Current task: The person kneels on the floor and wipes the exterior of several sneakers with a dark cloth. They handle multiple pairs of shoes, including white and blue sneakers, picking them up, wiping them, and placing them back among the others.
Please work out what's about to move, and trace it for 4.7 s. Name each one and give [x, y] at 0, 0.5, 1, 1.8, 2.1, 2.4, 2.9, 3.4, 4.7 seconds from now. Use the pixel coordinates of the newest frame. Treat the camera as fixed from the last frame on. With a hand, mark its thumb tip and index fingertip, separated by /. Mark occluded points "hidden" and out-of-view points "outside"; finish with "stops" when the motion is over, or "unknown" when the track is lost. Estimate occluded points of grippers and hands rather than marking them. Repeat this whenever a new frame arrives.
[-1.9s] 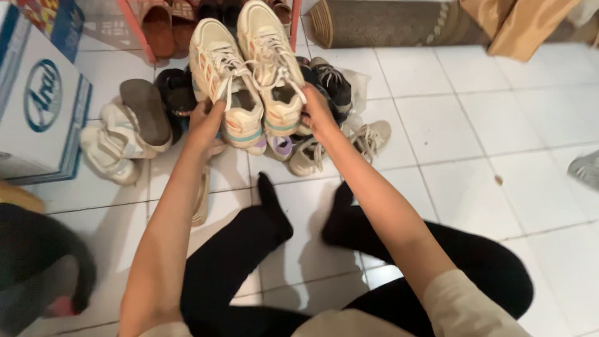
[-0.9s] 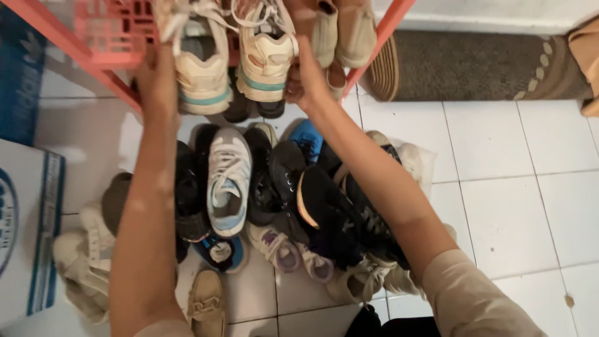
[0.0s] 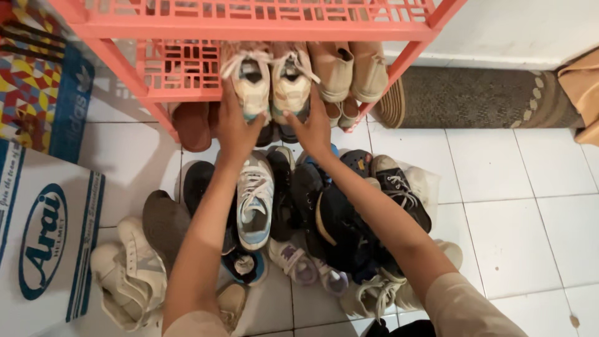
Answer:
cream chunky sneaker with teal heel stripe: [246, 79] [244, 71] [247, 71] [248, 71] [246, 66] [248, 66] [252, 68] [251, 69] hidden
left hand: [263, 112]/[223, 77] [263, 100]/[220, 64] [269, 105]/[228, 71] [270, 101]/[227, 68] [268, 94]/[225, 62] [269, 89]/[227, 59] [269, 92]/[235, 62] [269, 91]/[234, 61] [317, 201]/[311, 183]
right hand: [284, 113]/[312, 81] [294, 101]/[314, 74] [325, 87]/[333, 53] [290, 120]/[309, 83] [288, 111]/[311, 73] [291, 103]/[310, 65] [334, 79]/[351, 45] [335, 81]/[348, 57] [337, 199]/[336, 183]

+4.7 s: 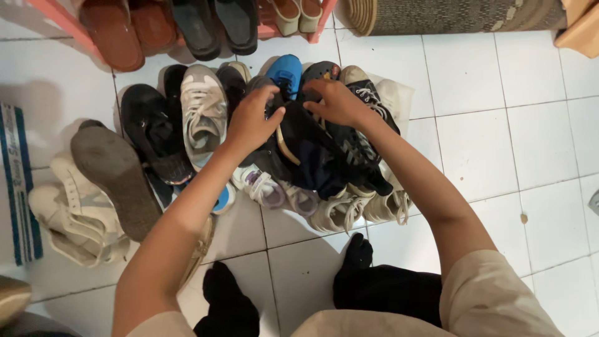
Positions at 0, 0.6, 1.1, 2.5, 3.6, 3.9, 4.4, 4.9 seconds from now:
dark navy cloth: [316, 161] [316, 161] [302, 137] [291, 125] [274, 158] [273, 160] [276, 162] [286, 131]
left hand: [283, 109]/[276, 88] [289, 158]/[279, 140] [304, 146]/[293, 152] [283, 146]/[265, 106] [276, 139]/[270, 133] [275, 136]/[260, 133] [266, 136]/[243, 121] [266, 125]/[263, 124]
right hand: [306, 107]/[305, 90] [336, 140]/[336, 137] [311, 144]/[307, 129] [321, 122]/[323, 119] [274, 170]/[267, 142] [281, 155]/[270, 144] [275, 167]/[270, 152] [294, 135]/[290, 125]

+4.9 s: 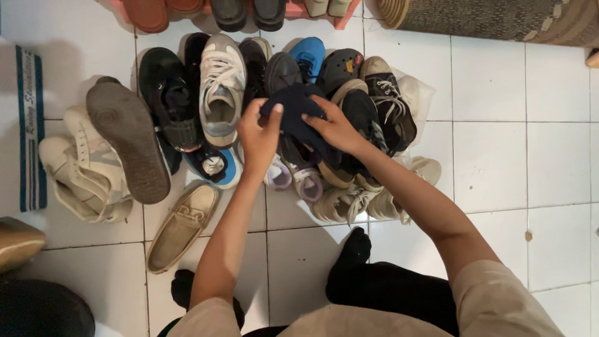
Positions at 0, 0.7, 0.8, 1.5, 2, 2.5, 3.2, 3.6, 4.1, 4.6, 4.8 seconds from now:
dark navy cloth: [299, 114] [339, 84] [339, 84] [333, 91] [334, 89] [380, 97] [371, 96] [362, 95] stops
white sneaker with light blue stripes: [222, 91] [222, 91] [222, 91] [221, 83] [221, 83] [332, 106] [338, 123] stops
left hand: [280, 105]/[276, 104] [314, 156]/[309, 143] [318, 165]/[316, 149] [231, 114]/[189, 89] [238, 133]/[222, 134] [320, 163]/[304, 160] [329, 137]/[325, 115] [317, 127]/[326, 115] [312, 132]/[324, 119] [334, 144]/[324, 108] [340, 142]/[333, 115]
right hand: [306, 120]/[304, 110] [341, 87]/[341, 71] [342, 90]/[342, 73] [338, 96]/[341, 78] [338, 94]/[340, 75] [377, 102]/[384, 89] [363, 108]/[375, 92] [351, 116]/[368, 93] stops

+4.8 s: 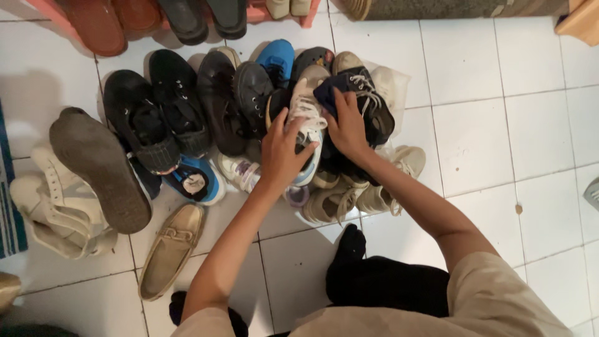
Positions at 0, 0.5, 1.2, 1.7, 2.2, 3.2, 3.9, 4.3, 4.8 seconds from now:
dark navy cloth: [329, 94] [319, 104] [304, 130] [314, 93] [338, 88] [334, 89] [327, 88] [327, 93] [327, 127]
left hand: [315, 144]/[304, 117] [293, 119]/[286, 113] [280, 115]/[279, 112] [315, 140]/[305, 116] [320, 112]/[311, 116] [304, 98]/[301, 98] [200, 75]/[141, 65] [300, 124]/[285, 93] [319, 153]/[307, 114]
right hand: [326, 113]/[335, 89] [322, 130]/[320, 108] [320, 142]/[311, 124] [320, 107]/[317, 92] [339, 94]/[344, 84] [334, 98]/[338, 87] [328, 99]/[332, 85] [329, 104]/[332, 90] [325, 141]/[331, 131]

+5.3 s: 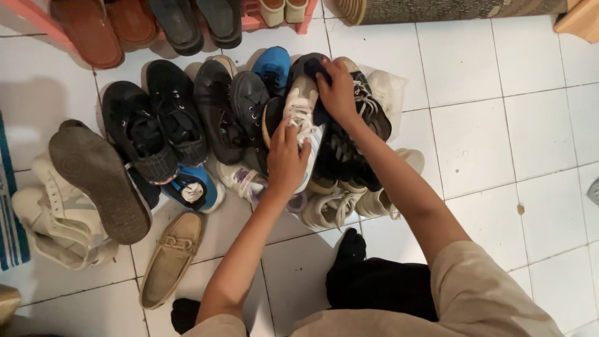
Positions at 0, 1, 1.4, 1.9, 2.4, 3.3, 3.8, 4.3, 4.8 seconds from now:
dark navy cloth: [317, 73] [303, 75] [307, 140] [308, 113] [308, 71] [308, 117] [303, 72] [313, 133] [296, 154]
left hand: [308, 140]/[295, 128] [291, 132]/[287, 121] [285, 130]/[284, 120] [284, 132]/[283, 120] [291, 129]/[289, 123] [285, 131]/[285, 121] stops
right hand: [319, 73]/[322, 62] [304, 80]/[306, 68] [312, 157]/[311, 143] [313, 127]/[313, 113] [308, 79]/[312, 69] [318, 132]/[310, 110] [303, 67]/[308, 64] [315, 149]/[315, 132] [306, 168]/[297, 154]

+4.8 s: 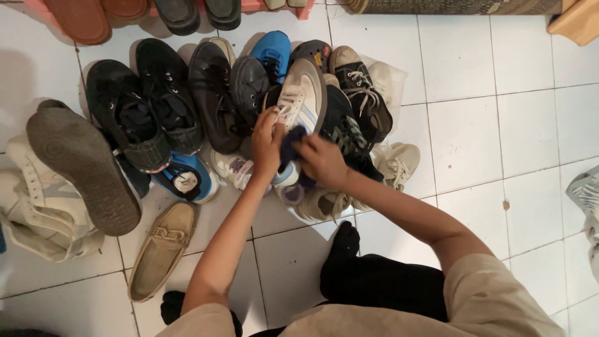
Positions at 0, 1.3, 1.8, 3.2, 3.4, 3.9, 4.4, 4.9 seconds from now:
dark navy cloth: [293, 145] [293, 167] [296, 182] [293, 133] [290, 154] [290, 145] [291, 192] [308, 84]
right hand: [303, 160]/[294, 145] [306, 180]/[296, 166] [308, 192]/[297, 179] [297, 141]/[296, 128] [301, 166]/[295, 152] [299, 160]/[292, 145] [303, 199]/[295, 191] [314, 90]/[316, 77]

